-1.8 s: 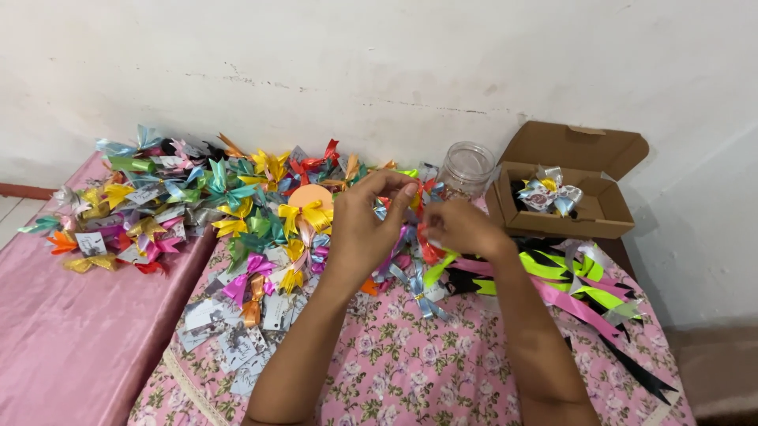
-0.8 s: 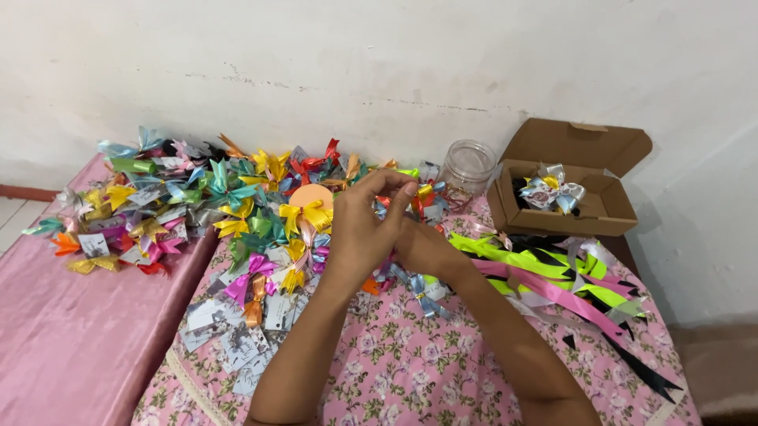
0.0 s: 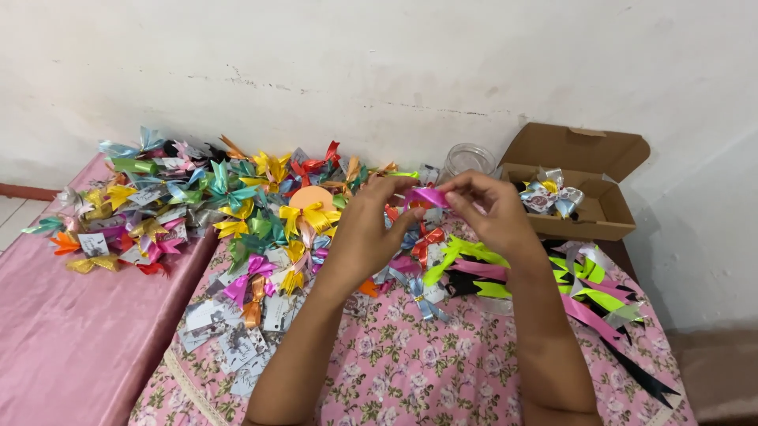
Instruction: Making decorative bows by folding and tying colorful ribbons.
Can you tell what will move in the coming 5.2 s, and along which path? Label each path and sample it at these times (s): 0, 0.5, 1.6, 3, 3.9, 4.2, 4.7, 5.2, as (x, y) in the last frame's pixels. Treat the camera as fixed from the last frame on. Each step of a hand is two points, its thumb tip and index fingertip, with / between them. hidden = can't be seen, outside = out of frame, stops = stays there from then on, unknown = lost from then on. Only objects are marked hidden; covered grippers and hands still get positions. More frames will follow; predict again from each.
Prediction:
magenta satin ribbon: (426, 198) (435, 215) (448, 212) (469, 165) (451, 197) (445, 192) (462, 201) (454, 190)
left hand: (420, 211)/(415, 182) (428, 222)/(435, 221) (416, 203)/(432, 204) (429, 210)/(433, 167) (427, 193)/(423, 197) (427, 199)/(416, 185) (428, 198)/(426, 185) (441, 206)/(429, 193)
right hand: (442, 199)/(436, 192) (433, 223)/(430, 213) (501, 236)/(498, 242) (488, 196)/(494, 185) (446, 219)/(453, 201) (454, 193)/(459, 187) (458, 216)/(464, 211) (452, 204)/(458, 199)

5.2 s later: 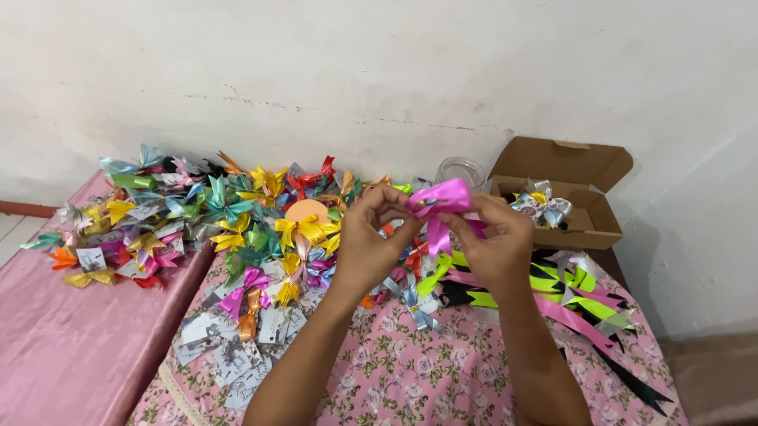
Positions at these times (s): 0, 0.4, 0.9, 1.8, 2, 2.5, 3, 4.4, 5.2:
magenta satin ribbon: (441, 202) (433, 204) (436, 207) (432, 202) (435, 201) (431, 204) (426, 208) (432, 223) (422, 223)
left hand: (428, 218)/(417, 206) (426, 214)/(407, 202) (434, 217)/(418, 200) (431, 217)/(421, 205) (438, 231)/(432, 201) (435, 228)/(428, 207) (430, 227)/(425, 204) (423, 222)/(421, 208) (426, 224)/(423, 216)
right hand: (439, 216)/(444, 211) (436, 214)/(445, 194) (430, 216)/(445, 213) (427, 214)/(440, 204) (425, 218)/(442, 206) (444, 207)/(441, 189) (432, 215)/(429, 211) (439, 214)/(446, 192) (453, 211)/(458, 202)

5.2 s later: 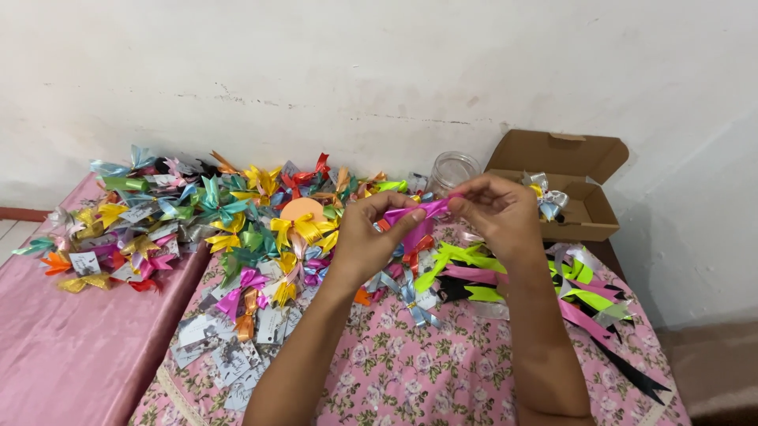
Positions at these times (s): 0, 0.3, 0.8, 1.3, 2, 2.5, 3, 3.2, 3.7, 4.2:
magenta satin ribbon: (419, 215) (428, 208) (441, 233) (441, 220) (426, 198) (427, 199) (425, 203) stops
left hand: (422, 216)/(420, 208) (424, 208)/(422, 202) (430, 225)/(432, 224) (423, 214)/(424, 216) (423, 203)/(416, 195) (411, 198)/(402, 190) (425, 207)/(415, 192) (421, 207)/(410, 193) (424, 209)/(413, 196) (421, 208)/(413, 199)
right hand: (450, 202)/(455, 193) (444, 215)/(453, 175) (459, 212)/(456, 216) (448, 214)/(451, 181) (419, 217)/(424, 201) (448, 213)/(450, 173) (432, 205)/(453, 160) (426, 208)/(442, 161) (427, 205)/(438, 174) (432, 213)/(440, 160)

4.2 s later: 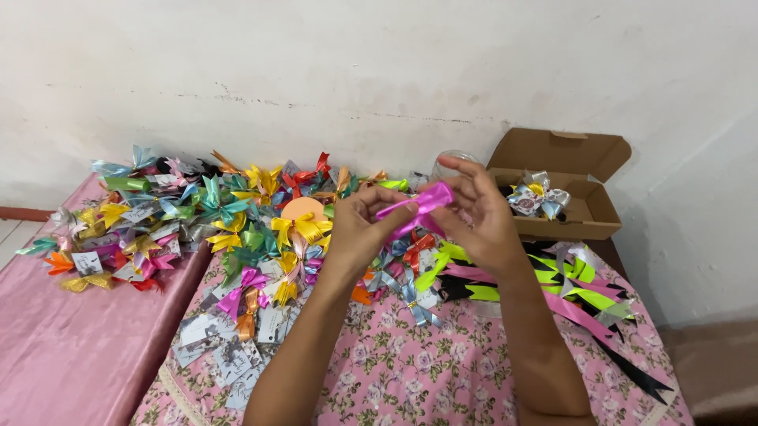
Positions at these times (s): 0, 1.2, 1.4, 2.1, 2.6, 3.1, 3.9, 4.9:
magenta satin ribbon: (420, 207) (426, 217) (426, 209) (422, 205) (422, 207) (427, 212) (424, 220) (431, 222)
left hand: (419, 208)/(411, 199) (406, 197)/(404, 192) (423, 224)/(407, 184) (424, 223)/(417, 199) (413, 216)/(406, 199) (427, 220)/(422, 210) (432, 248)/(424, 218) (411, 224)/(419, 208)
right hand: (429, 213)/(438, 160) (427, 214)/(422, 200) (435, 205)/(432, 194) (424, 203)/(426, 182) (431, 204)/(424, 201) (432, 204)/(429, 184) (429, 219)/(426, 205) (437, 216)/(436, 193)

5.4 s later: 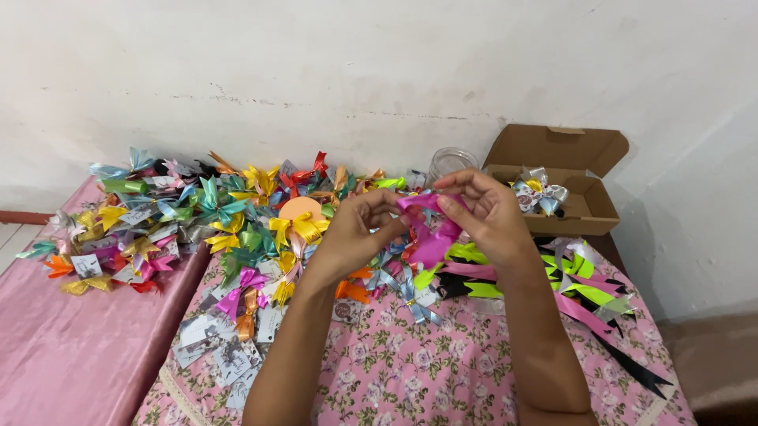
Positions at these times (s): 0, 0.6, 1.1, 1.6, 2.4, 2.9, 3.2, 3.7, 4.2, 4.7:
magenta satin ribbon: (430, 225) (422, 191) (427, 189) (422, 199) (416, 187) (421, 218) (410, 223) (428, 213) (433, 207) (500, 190)
left hand: (408, 224)/(411, 211) (394, 203)/(387, 189) (435, 214)/(411, 188) (423, 213)/(408, 190) (382, 191)/(383, 147) (395, 202)/(415, 200) (382, 195)/(397, 194) (397, 205)/(404, 204) (415, 211)/(416, 225) (455, 239)/(452, 266)
right hand: (438, 201)/(437, 183) (467, 212)/(456, 194) (445, 186)/(458, 163) (443, 201)/(441, 161) (436, 222)/(427, 197) (434, 220)/(424, 202) (424, 259)/(429, 223) (422, 227)/(415, 208) (409, 231)/(412, 177) (525, 149)/(484, 177)

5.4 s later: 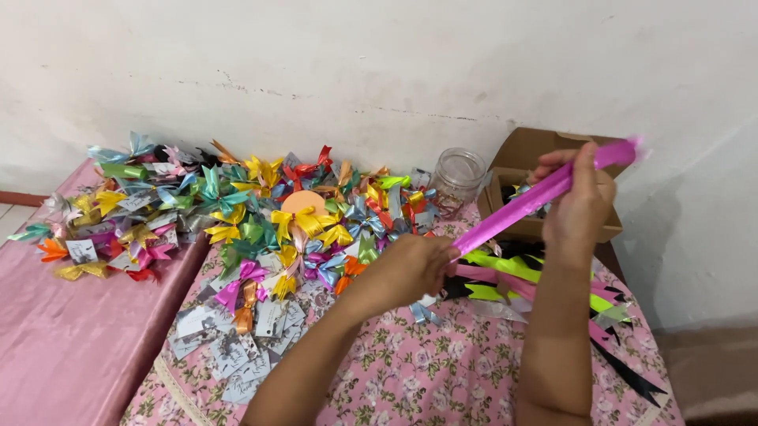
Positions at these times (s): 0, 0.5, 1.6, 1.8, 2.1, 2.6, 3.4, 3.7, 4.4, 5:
magenta satin ribbon: (531, 201) (540, 204) (522, 151) (521, 155) (498, 174) (463, 191) (438, 199) (444, 205) (428, 209) (439, 206)
left hand: (451, 259)/(447, 279) (441, 260)/(432, 279) (421, 228)/(447, 195) (429, 220)/(444, 234) (446, 249)/(456, 231) (437, 225)/(434, 209) (435, 220)/(428, 194) (442, 231)/(433, 193) (430, 220)/(420, 190) (423, 220)/(431, 205)
right hand: (599, 143)/(549, 160) (628, 146)/(589, 150) (618, 167)/(586, 140) (646, 223)/(555, 144) (572, 210)/(523, 154) (474, 237)/(482, 177) (434, 224)/(459, 150) (469, 200)/(464, 166) (454, 222)/(442, 202) (464, 223)/(450, 190)

